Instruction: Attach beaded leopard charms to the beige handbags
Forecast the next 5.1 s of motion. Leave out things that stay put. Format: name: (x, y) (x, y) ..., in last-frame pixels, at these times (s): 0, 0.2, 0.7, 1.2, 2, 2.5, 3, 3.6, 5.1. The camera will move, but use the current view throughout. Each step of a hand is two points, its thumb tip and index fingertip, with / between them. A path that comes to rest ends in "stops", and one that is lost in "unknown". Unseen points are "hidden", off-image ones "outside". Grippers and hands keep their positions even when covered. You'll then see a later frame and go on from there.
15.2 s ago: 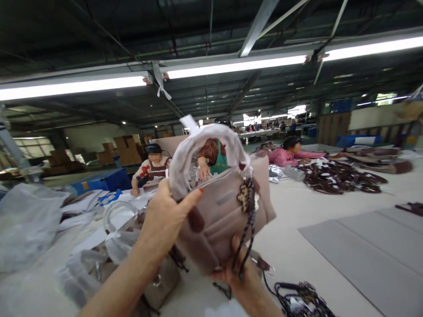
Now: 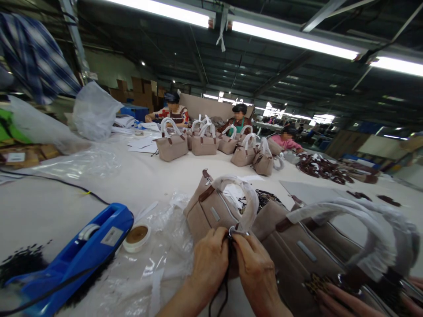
beige handbag with wrapped handles: (217, 220) (217, 220) (217, 221) (217, 221) (220, 225) (216, 222) (216, 221) (216, 221) (225, 235)
leopard charm with beaded cord: (230, 251) (230, 252) (230, 250) (230, 250) (227, 259) (224, 254) (223, 254) (222, 266) (241, 254)
left hand: (223, 239)/(230, 238) (224, 237)/(230, 238) (223, 249)/(230, 235) (222, 249)/(227, 236) (219, 241)/(225, 241) (218, 238)/(217, 239) (220, 240)/(222, 243) (228, 246)/(228, 253) (248, 225)/(243, 230)
right hand: (240, 243)/(233, 236) (242, 243)/(233, 237) (244, 241)/(234, 238) (242, 240)/(233, 240) (239, 245)/(233, 239) (244, 255)/(235, 247) (237, 264)/(232, 249) (235, 257)/(226, 253) (258, 249)/(248, 247)

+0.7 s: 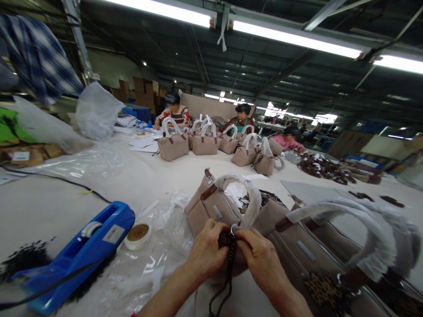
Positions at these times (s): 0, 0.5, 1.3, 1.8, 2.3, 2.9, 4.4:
beige handbag with wrapped handles: (217, 220) (217, 220) (220, 224) (216, 220) (216, 219) (216, 219) (224, 233)
leopard charm with beaded cord: (229, 248) (229, 248) (226, 257) (223, 252) (222, 251) (221, 264) (240, 252)
left hand: (222, 248)/(230, 233) (221, 248)/(227, 234) (218, 240)/(224, 240) (218, 237)/(217, 238) (219, 238)/(221, 241) (227, 243)/(226, 250) (248, 223)/(242, 228)
right hand: (243, 240)/(233, 237) (241, 239)/(232, 238) (238, 243)/(232, 237) (243, 253)/(234, 245) (236, 262)/(231, 247) (234, 254)/(225, 251) (257, 247)/(247, 245)

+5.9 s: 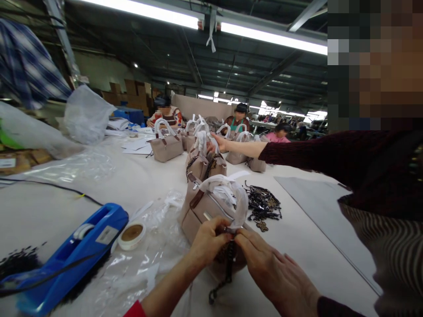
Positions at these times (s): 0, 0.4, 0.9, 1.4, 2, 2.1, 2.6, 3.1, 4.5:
leopard charm with beaded cord: (229, 254) (233, 252) (228, 249) (230, 252) (224, 237) (224, 237) (232, 252) (242, 255) (226, 251)
left hand: (228, 238)/(229, 233) (229, 233)/(231, 233) (237, 212)/(237, 218) (235, 230)/(235, 234) (236, 213)/(233, 216) (235, 217)/(234, 215) (225, 247)/(230, 231) (235, 263)/(240, 233) (228, 226)/(227, 231)
right hand: (243, 246)/(231, 237) (250, 248)/(239, 241) (243, 243)/(234, 243) (242, 244)/(232, 242) (237, 238)/(227, 236) (239, 238)/(229, 235) (243, 239)/(235, 237) (244, 242)/(239, 236) (230, 243)/(230, 244)

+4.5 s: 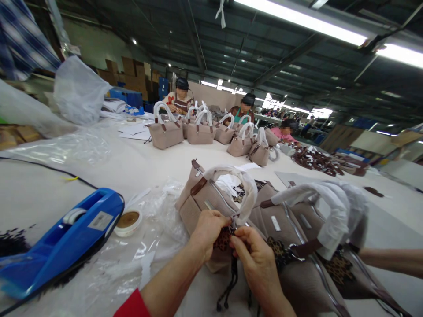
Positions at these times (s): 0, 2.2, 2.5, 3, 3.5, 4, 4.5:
leopard charm with beaded cord: (228, 245) (225, 248) (226, 246) (227, 247) (227, 241) (231, 242) (232, 234)
left hand: (232, 219)/(230, 224) (235, 220)/(230, 226) (231, 219)/(230, 225) (234, 227)/(241, 229) (229, 213)/(225, 213) (231, 222)/(235, 225) (241, 211)/(245, 213)
right hand: (234, 237)/(233, 238) (230, 226)/(228, 224) (234, 226)/(232, 227) (244, 224)/(244, 223) (268, 228)/(262, 224) (246, 227)/(239, 224) (250, 217)/(245, 213)

